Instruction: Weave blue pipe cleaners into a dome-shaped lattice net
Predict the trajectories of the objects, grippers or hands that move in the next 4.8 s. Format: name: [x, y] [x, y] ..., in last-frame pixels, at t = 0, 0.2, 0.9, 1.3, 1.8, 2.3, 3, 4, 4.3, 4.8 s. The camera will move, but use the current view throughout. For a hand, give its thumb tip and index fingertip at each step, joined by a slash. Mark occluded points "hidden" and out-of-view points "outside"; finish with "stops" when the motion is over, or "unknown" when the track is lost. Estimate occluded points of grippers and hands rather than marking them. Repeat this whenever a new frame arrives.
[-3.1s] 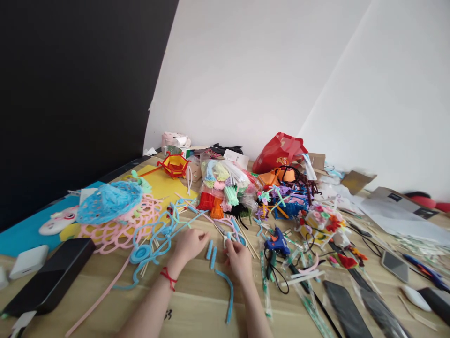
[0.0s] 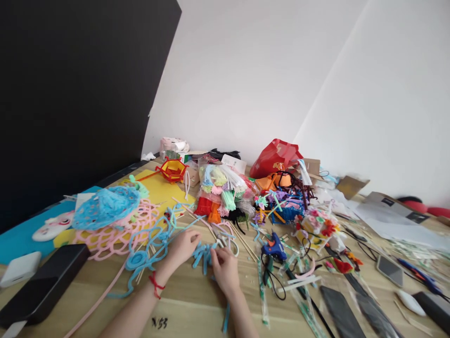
bunch of short blue pipe cleaner pieces: [202, 255] [202, 255] [204, 253] [203, 251] [212, 249] [203, 234] [215, 251] [218, 246] [228, 252] [228, 252]
left hand: [201, 235]/[203, 239] [198, 238]/[200, 241] [197, 245]/[199, 242] [199, 241]/[193, 244] [208, 254]/[212, 251] [209, 237]/[207, 236] [208, 255]/[211, 257] [220, 250]/[216, 236] [228, 235]/[228, 228] [264, 221]/[261, 219]
right hand: [215, 249]/[210, 257] [223, 248]/[218, 248] [221, 249]/[217, 253] [214, 250]/[217, 248] [218, 259]/[215, 253] [228, 247]/[226, 247] [215, 256]/[214, 263] [208, 257]/[210, 240] [213, 252]/[216, 240] [214, 248]/[214, 241]

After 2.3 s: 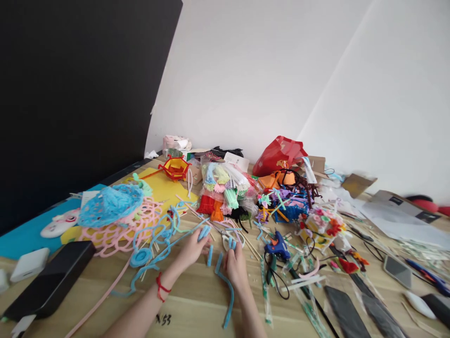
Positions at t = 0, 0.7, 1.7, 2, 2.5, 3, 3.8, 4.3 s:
bunch of short blue pipe cleaner pieces: [205, 234] [217, 251] [219, 246] [229, 252] [227, 252] [225, 253] [223, 253] [221, 240]
left hand: [211, 236]/[209, 235] [210, 254]/[213, 256] [222, 249]/[219, 235] [230, 234]/[230, 226] [266, 220]/[264, 218] [260, 221]/[260, 219] [255, 229]/[255, 234] unknown
right hand: [230, 246]/[228, 246] [217, 255]/[216, 261] [210, 255]/[212, 239] [215, 251]/[218, 239] [217, 247]/[216, 240] [215, 243]/[216, 242] [222, 240]/[221, 245] [210, 245]/[216, 237]

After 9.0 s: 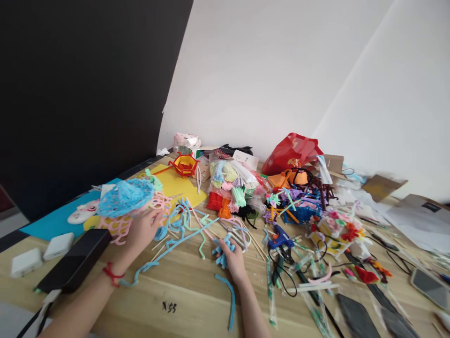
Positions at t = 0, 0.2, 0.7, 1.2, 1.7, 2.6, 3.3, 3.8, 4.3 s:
tiny light blue pipe cleaner scrap: hidden hidden hidden [212, 207] [209, 211] [188, 219] hidden hidden hidden
left hand: [164, 215]/[167, 213] [183, 203]/[186, 202] [189, 202]/[191, 199] [208, 211]/[211, 205] [210, 216]/[206, 210] [194, 217]/[197, 216] [196, 228]/[201, 227] [224, 242]/[227, 239] [216, 232]/[215, 230]
right hand: [221, 240]/[221, 247] [221, 239]/[222, 247] [221, 237]/[222, 245] [221, 237]/[221, 243] [221, 237]/[220, 243] [226, 238]/[223, 237] [236, 236]/[233, 238] [220, 242]/[219, 244] [228, 240]/[226, 239]

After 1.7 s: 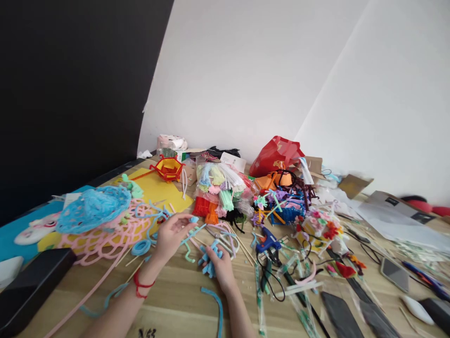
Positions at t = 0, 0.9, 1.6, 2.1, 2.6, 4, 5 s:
bunch of short blue pipe cleaner pieces: [210, 259] [212, 260] [203, 283] stops
tiny light blue pipe cleaner scrap: [194, 220] [172, 229] hidden hidden hidden hidden hidden
short blue pipe cleaner piece: hidden hidden hidden hidden hidden [207, 254] [194, 248]
short blue pipe cleaner piece: hidden hidden hidden hidden [196, 249] [193, 266] [184, 260]
left hand: [195, 224]/[191, 218] [179, 226]/[182, 225] [181, 237]/[186, 237] [212, 252]/[214, 248] [203, 242]/[201, 239] [201, 251]/[202, 253] [187, 246]/[189, 247]
right hand: [208, 246]/[208, 252] [213, 247]/[211, 245] [224, 244]/[221, 246] [207, 252]/[206, 254] [215, 249]/[213, 247] [214, 249]/[213, 244] [213, 256]/[211, 257]

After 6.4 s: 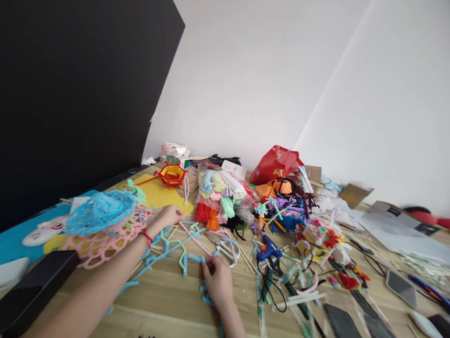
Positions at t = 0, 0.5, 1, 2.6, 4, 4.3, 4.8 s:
left hand: [183, 219]/[184, 218] [182, 210]/[182, 206] [164, 218]/[170, 214] [187, 225]/[191, 226] [187, 221]/[188, 224] [195, 230]/[199, 232] [199, 243]/[202, 243]
right hand: [207, 263]/[206, 267] [207, 263]/[206, 267] [207, 263]/[206, 267] [206, 263]/[206, 267] [206, 263]/[206, 266] [206, 263]/[206, 266] [208, 256]/[209, 250]

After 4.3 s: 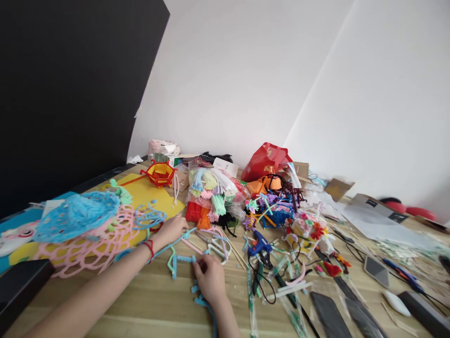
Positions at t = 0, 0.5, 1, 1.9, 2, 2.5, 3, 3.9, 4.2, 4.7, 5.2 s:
tiny mint green pipe cleaner scrap: hidden [185, 243] [200, 253] [199, 251] [198, 254] [197, 259] hidden hidden hidden hidden hidden
short blue pipe cleaner piece: [184, 259] [184, 259] [184, 259] [184, 259] [184, 259] [184, 259] [184, 259] [187, 245] [189, 252] [189, 259] [187, 262]
short blue pipe cleaner piece: hidden hidden [195, 269] [195, 269] [195, 269] [195, 269] [201, 258] [203, 255] [203, 254] [198, 252] [197, 253]
left hand: [186, 230]/[190, 231] [190, 243]/[193, 242] [197, 254]/[199, 251] [195, 252]/[195, 251] [195, 253]/[196, 253] [195, 261]/[196, 264] [173, 237]/[176, 232] [188, 249]/[188, 251] [192, 252]/[193, 253] [192, 259]/[198, 253] [192, 261]/[198, 249]
right hand: [197, 262]/[197, 266] [199, 255]/[200, 249] [204, 254]/[203, 246] [206, 251]/[203, 254] [205, 251]/[202, 255] [201, 253]/[199, 261] [209, 250]/[206, 255] [209, 251]/[208, 257] [204, 255]/[205, 246] [199, 259]/[198, 248] [201, 258]/[199, 255]

